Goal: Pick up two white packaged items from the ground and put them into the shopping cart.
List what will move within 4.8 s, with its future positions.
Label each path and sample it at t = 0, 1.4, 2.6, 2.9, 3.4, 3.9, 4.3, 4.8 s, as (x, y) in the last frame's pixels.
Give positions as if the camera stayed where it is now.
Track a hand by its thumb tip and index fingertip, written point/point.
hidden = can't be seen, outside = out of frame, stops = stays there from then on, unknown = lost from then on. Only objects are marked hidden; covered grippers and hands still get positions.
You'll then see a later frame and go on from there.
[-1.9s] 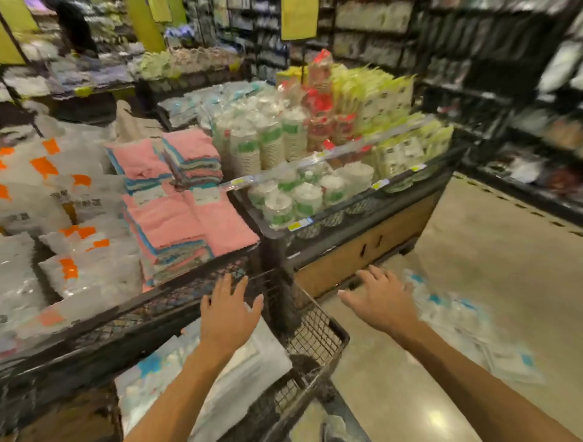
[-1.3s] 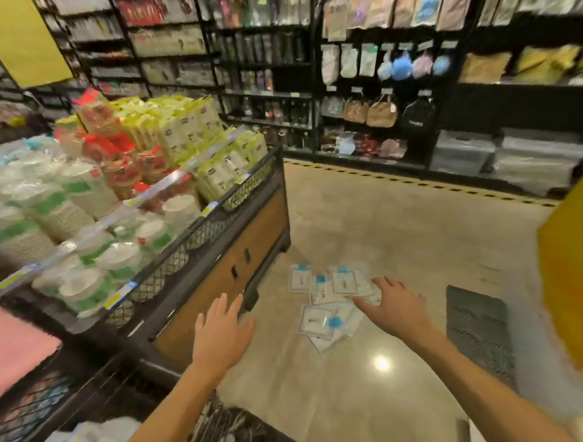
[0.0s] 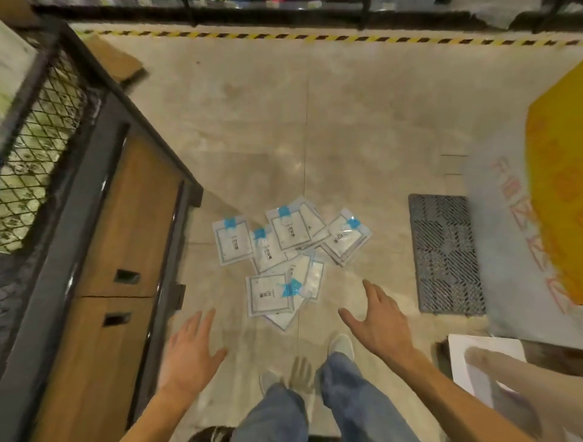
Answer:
white cloth packet with blue tab: (271, 293) (252, 288) outside hidden hidden hidden hidden hidden
white cloth packet with blue tab: (288, 312) (300, 295) (190, 207) (78, 251) outside outside outside outside
left hand: (229, 344)/(209, 306) (250, 296)/(246, 292) outside unknown
right hand: (341, 306)/(367, 279) (298, 300)/(302, 297) (76, 224)/(100, 214) outside unknown

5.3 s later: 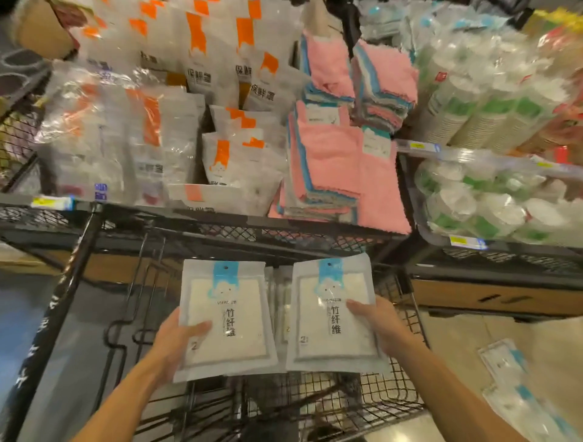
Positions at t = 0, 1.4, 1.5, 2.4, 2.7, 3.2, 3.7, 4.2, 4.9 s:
white cloth packet with blue tab: (225, 319) (261, 328) stops
white cloth packet with blue tab: (333, 314) (301, 301) stops
left hand: (212, 327)/(208, 308) (268, 283)/(246, 253) (285, 276)/(263, 244) outside outside outside outside outside (519, 366)/(517, 352)
right hand: (345, 305)/(347, 299) (346, 274)/(364, 246) (363, 272)/(381, 243) outside outside outside outside outside (566, 436)/outside

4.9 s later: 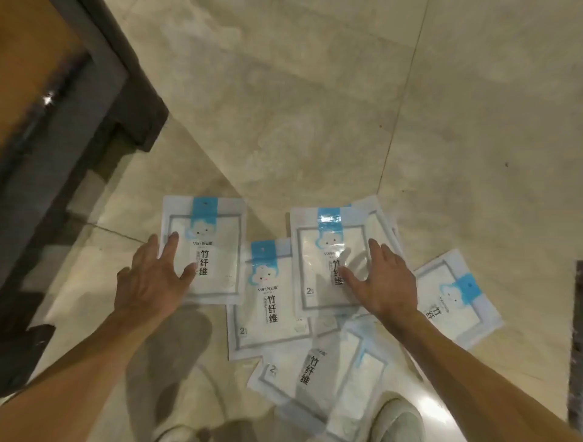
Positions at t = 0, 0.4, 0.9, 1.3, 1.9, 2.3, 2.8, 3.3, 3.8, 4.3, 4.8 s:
white cloth packet with blue tab: (330, 260) (333, 260) (345, 258) (509, 112) hidden hidden hidden hidden hidden hidden hidden
left hand: (193, 260)/(171, 231) (206, 274)/(158, 250) (186, 267)/(176, 249) unknown
right hand: (340, 265)/(373, 241) (328, 263)/(373, 249) (369, 253)/(374, 243) outside unknown

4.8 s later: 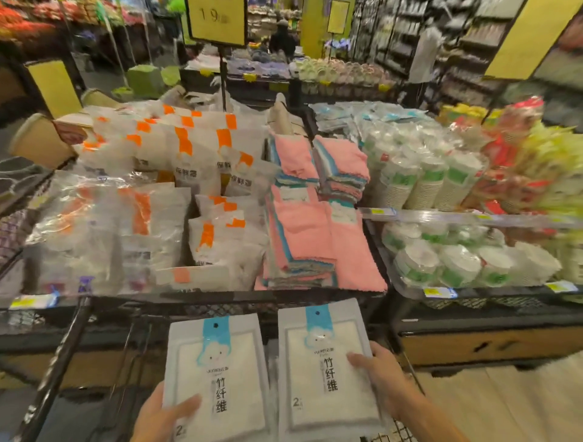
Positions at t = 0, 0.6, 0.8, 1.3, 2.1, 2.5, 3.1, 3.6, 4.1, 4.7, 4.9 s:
white cloth packet with blue tab: (217, 383) (223, 397) (230, 399) (243, 400) (243, 400) hidden hidden hidden hidden hidden hidden
white cloth packet with blue tab: (328, 372) (309, 384) (306, 387) (317, 389) stops
left hand: (214, 397)/(197, 381) (208, 416)/(196, 401) (216, 420)/(194, 403) (229, 400)/(208, 373) (368, 297)/(354, 254) outside outside outside outside outside outside
right hand: (347, 359)/(348, 351) (320, 374)/(325, 366) (319, 378)/(327, 373) (316, 364)/(332, 343) (490, 338)/(516, 315) outside unknown

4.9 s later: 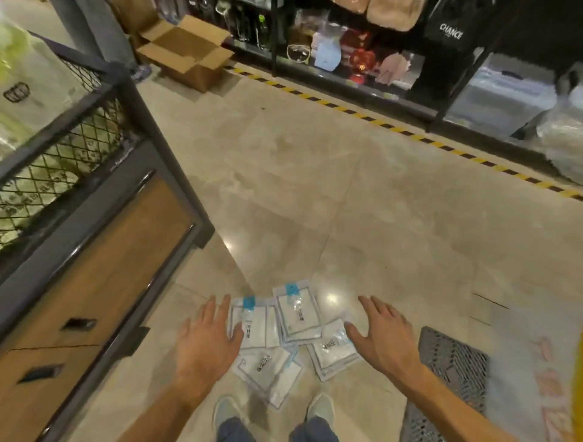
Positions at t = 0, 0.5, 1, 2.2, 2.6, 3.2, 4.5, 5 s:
white cloth packet with blue tab: (250, 324) (250, 324) (248, 323) (188, 275) outside hidden hidden hidden
white cloth packet with blue tab: (297, 309) (297, 309) (299, 307) (288, 253) (156, 201) outside hidden hidden
left hand: (239, 318)/(224, 288) (243, 318)/(234, 303) (250, 330)/(225, 322) (169, 276)/(159, 264) outside unknown
right hand: (345, 323)/(360, 304) (303, 309)/(315, 296) (297, 310)/(318, 301) (294, 250)/(295, 241) (134, 190)/(154, 165) unknown

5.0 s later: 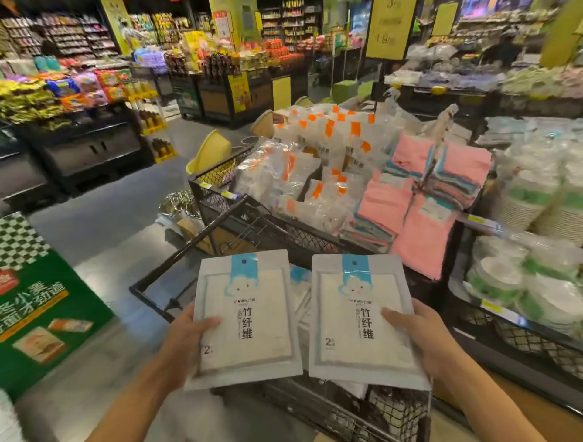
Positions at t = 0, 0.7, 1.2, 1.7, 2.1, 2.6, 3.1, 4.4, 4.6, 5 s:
white cloth packet with blue tab: (246, 319) (271, 271) (284, 287) (290, 287) (287, 286) (287, 286) hidden hidden hidden hidden
white cloth packet with blue tab: (364, 320) (366, 326) (349, 339) (342, 340) (342, 331) (342, 331) (342, 331) hidden hidden hidden
left hand: (221, 321)/(221, 302) (262, 269)/(265, 261) (274, 283)/(274, 276) (279, 290)/(277, 270) (295, 243)/(289, 230) (325, 209)/(322, 190) (493, 353)/(505, 311) unknown
right hand: (382, 313)/(382, 301) (359, 296)/(369, 296) (345, 305)/(352, 307) (343, 306)/(366, 305) (356, 269)/(375, 263) (394, 242)/(421, 239) outside unknown

